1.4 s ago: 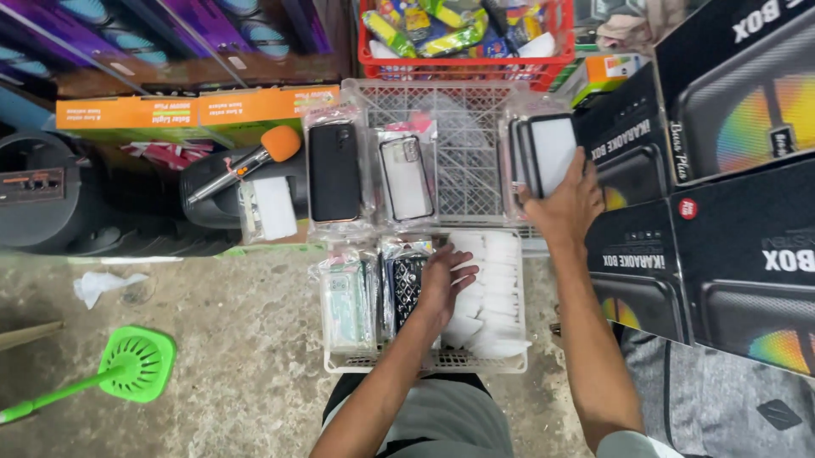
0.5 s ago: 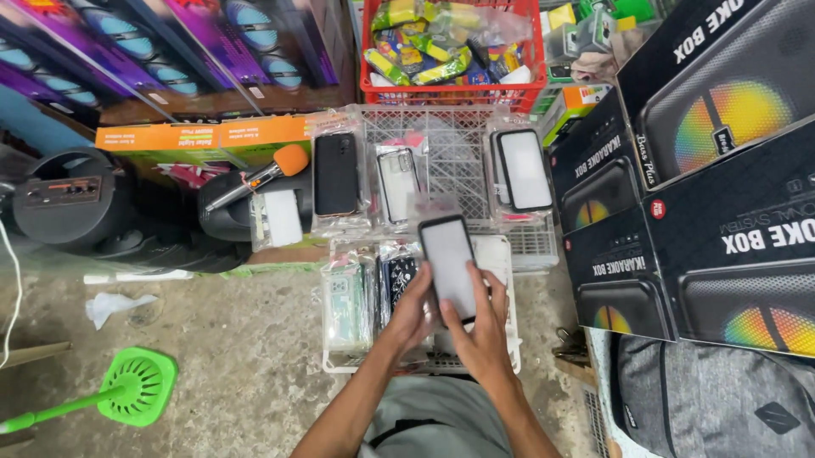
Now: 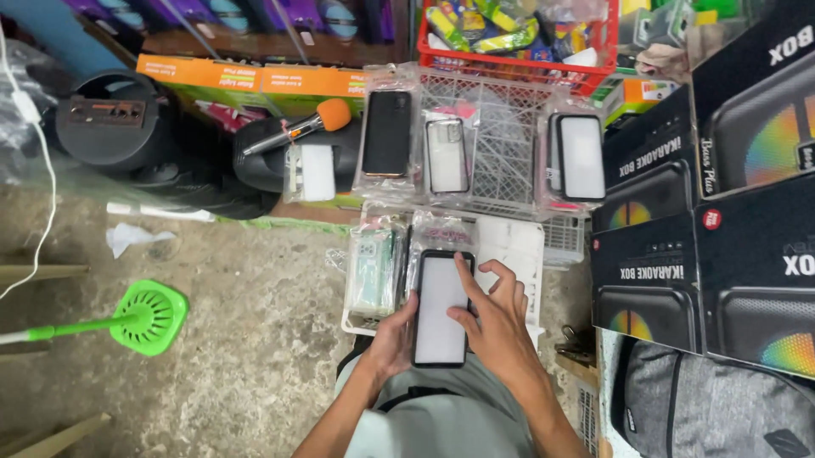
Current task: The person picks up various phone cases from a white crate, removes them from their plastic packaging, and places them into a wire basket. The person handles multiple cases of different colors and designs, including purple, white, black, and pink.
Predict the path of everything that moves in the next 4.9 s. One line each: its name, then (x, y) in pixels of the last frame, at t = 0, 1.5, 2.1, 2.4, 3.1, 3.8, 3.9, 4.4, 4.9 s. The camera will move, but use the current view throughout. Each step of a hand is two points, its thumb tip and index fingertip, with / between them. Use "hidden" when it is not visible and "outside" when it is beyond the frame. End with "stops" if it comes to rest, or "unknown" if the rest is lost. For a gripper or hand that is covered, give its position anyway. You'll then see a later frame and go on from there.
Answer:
black phone case in plastic sleeve: (442, 309) (399, 306) (400, 303) (398, 303) (431, 291) (454, 153) (452, 158) stops
white foam insert: (442, 310) (488, 317) (484, 314) (485, 308) hidden hidden hidden hidden hidden
left hand: (412, 291)/(444, 291) (378, 283)/(422, 306) (379, 280)/(422, 304) (379, 280)/(419, 304) (426, 299)/(430, 285) (439, 231)/(437, 212) (437, 233)/(436, 212) (462, 252)/(471, 238) (467, 272)/(478, 258)
right hand: (449, 315)/(457, 261) (484, 317)/(478, 279) (485, 314)/(465, 284) (478, 308)/(470, 278) (475, 280)/(474, 266) (456, 150)/(478, 121) (455, 156)/(477, 128) (542, 160)/(603, 126) (550, 172)/(601, 148)

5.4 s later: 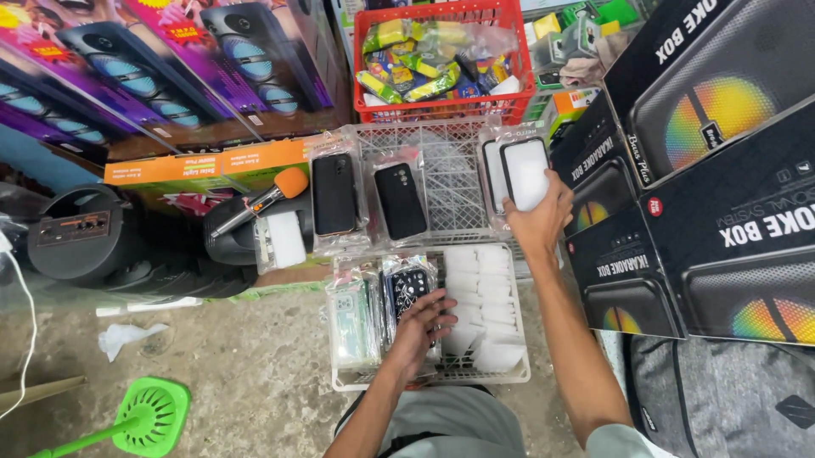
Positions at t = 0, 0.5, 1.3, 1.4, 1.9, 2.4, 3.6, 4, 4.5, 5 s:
glossy black phone case in plastic sleeve: (527, 176) (495, 251) (415, 354) (412, 354) (415, 345) (399, 340) (432, 296) (412, 209) (407, 201) (407, 201)
rounded black phone case in plastic sleeve: (494, 173) (494, 173) (494, 173) (494, 173) (494, 173) (494, 173) (494, 173) (494, 173) (494, 173) (515, 179)
white foam insert: (527, 174) (497, 246) (419, 351) (416, 351) (434, 360) (469, 335) hidden hidden hidden hidden
left hand: (435, 306)/(445, 292) (437, 285)/(451, 273) (387, 348)/(405, 327) (382, 347)/(417, 340) (388, 343)/(403, 330) (400, 346)/(401, 324) (426, 303)/(435, 293) (409, 256)/(400, 241) (412, 265)/(417, 257) (466, 266)/(477, 256)
right hand: (507, 203)/(549, 170) (476, 279)/(511, 237) (416, 392)/(424, 307) (414, 393)/(420, 310) (444, 346)/(459, 322) (482, 323)/(479, 307) (440, 295)/(453, 264) (417, 205)/(431, 180) (437, 200)/(452, 169) (506, 207)/(542, 177)

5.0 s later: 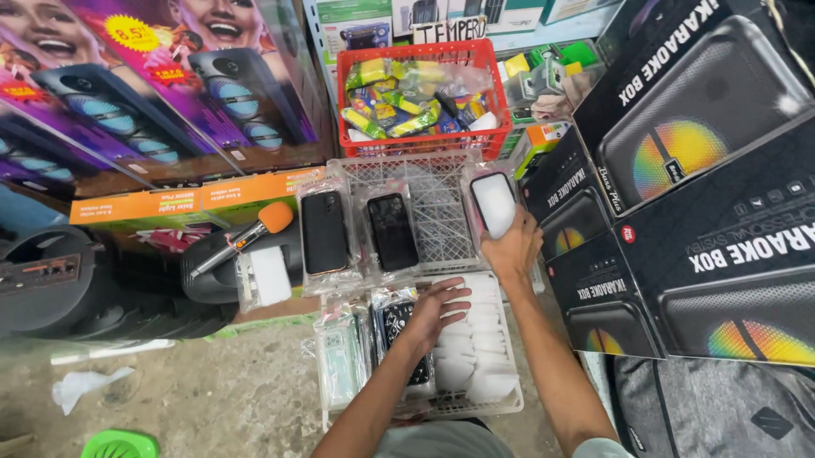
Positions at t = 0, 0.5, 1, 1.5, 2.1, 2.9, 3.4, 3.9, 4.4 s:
rounded black phone case in plastic sleeve: (495, 206) (491, 257) (426, 355) (412, 385) (409, 392) (414, 386) (402, 376) (402, 380) (414, 348)
white foam insert: (495, 206) (491, 257) (426, 356) (411, 387) (409, 395) (425, 413) (479, 348) (464, 365) hidden
left hand: (452, 292)/(462, 281) (455, 277)/(454, 267) (409, 364)/(392, 332) (408, 403)/(381, 352) (407, 414)/(388, 366) (387, 368)/(397, 350) (381, 359)/(381, 344) (400, 375)/(389, 343) (412, 344)/(406, 323)
right hand: (487, 232)/(520, 203) (480, 291)/(515, 254) (453, 372)/(458, 347) (429, 394)/(441, 361) (415, 410)/(424, 348) (441, 399)/(440, 382) (500, 334)/(502, 321) (465, 355)/(462, 340) (439, 338)/(433, 320)

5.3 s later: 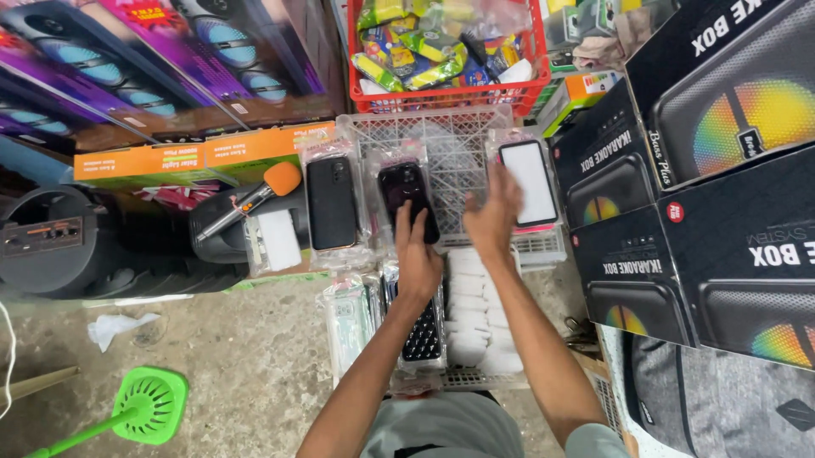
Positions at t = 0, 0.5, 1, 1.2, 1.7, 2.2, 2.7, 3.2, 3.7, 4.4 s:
matte black phone case in plastic sleeve: (528, 182) (526, 178) (512, 200) (504, 223) (441, 351) (416, 394) (412, 390) (414, 391) (415, 378) (383, 364)
white foam insert: (530, 182) (526, 178) (512, 200) (504, 224) (441, 351) (416, 395) (412, 391) (413, 402) (419, 418) (473, 352)
left hand: (422, 249)/(422, 209) (510, 222)/(505, 213) (499, 229)/(496, 219) (489, 250)/(484, 235) (429, 375)/(424, 330) (386, 405)/(404, 364) (389, 406)/(395, 364) (396, 412)/(402, 370) (381, 395)/(389, 361) (356, 385)/(356, 351)
right hand: (469, 196)/(494, 161) (506, 216)/(559, 177) (521, 225)/(539, 197) (526, 252)/(537, 225) (480, 367)/(480, 352) (436, 402)/(438, 347) (430, 396)/(419, 345) (421, 390)/(436, 356) (446, 400)/(439, 383) (496, 336)/(497, 324)

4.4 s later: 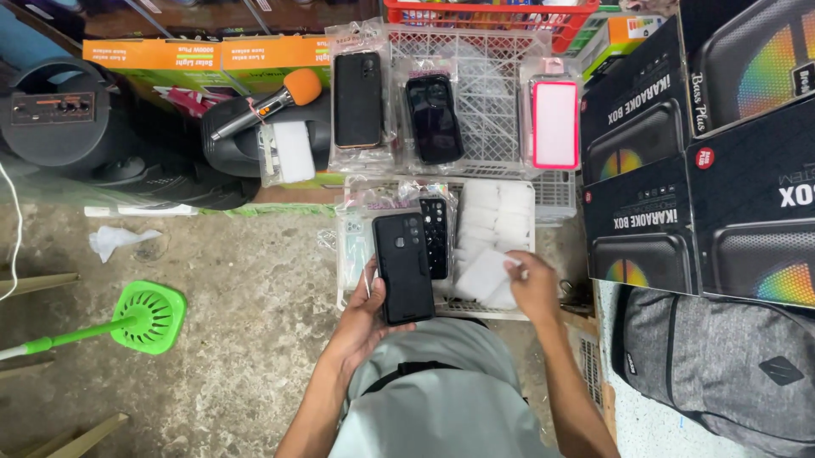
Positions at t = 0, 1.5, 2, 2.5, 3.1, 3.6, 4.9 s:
matte black phone case in plastic sleeve: (404, 268) (415, 267) (411, 268) (412, 267) (416, 268) (429, 254) (428, 116)
left hand: (379, 280)/(378, 254) (390, 276)/(391, 254) (386, 277)/(387, 254) (387, 276)/(388, 253) (390, 275)/(391, 254) (403, 262)/(403, 241) (438, 201)/(446, 191)
right hand: (512, 262)/(515, 251) (466, 292)/(467, 234) (472, 291)/(465, 246) (474, 286)/(467, 248) (466, 286)/(462, 233) (486, 251)/(492, 217) (524, 136)/(584, 98)

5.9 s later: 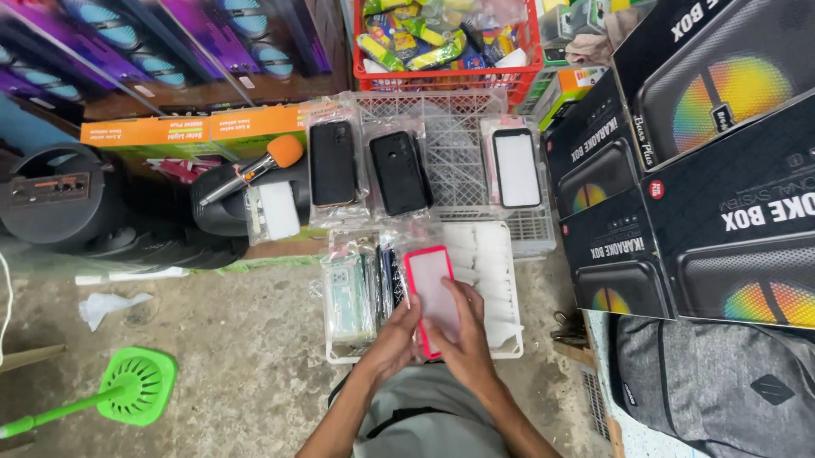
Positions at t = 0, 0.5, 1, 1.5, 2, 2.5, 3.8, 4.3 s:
pink phone case in plastic sleeve: (434, 299) (416, 334) (400, 342) (403, 341) (368, 326) (380, 325) (380, 321) (382, 318)
white foam insert: (434, 296) (417, 334) (401, 342) (405, 356) (468, 312) (464, 310) (457, 328) (462, 318)
left hand: (414, 298)/(432, 297) (396, 327)/(417, 322) (385, 334)/(404, 328) (383, 333)/(406, 335) (346, 321)/(364, 318) (379, 343)/(373, 306) (378, 337)/(377, 304) (379, 336)/(377, 301)
right hand: (430, 326)/(447, 282) (415, 355)/(428, 280) (401, 362)/(412, 294) (415, 351)/(428, 325) (485, 302)/(482, 279) (482, 298)/(487, 284) (468, 331)/(455, 327) (456, 336)/(452, 320)

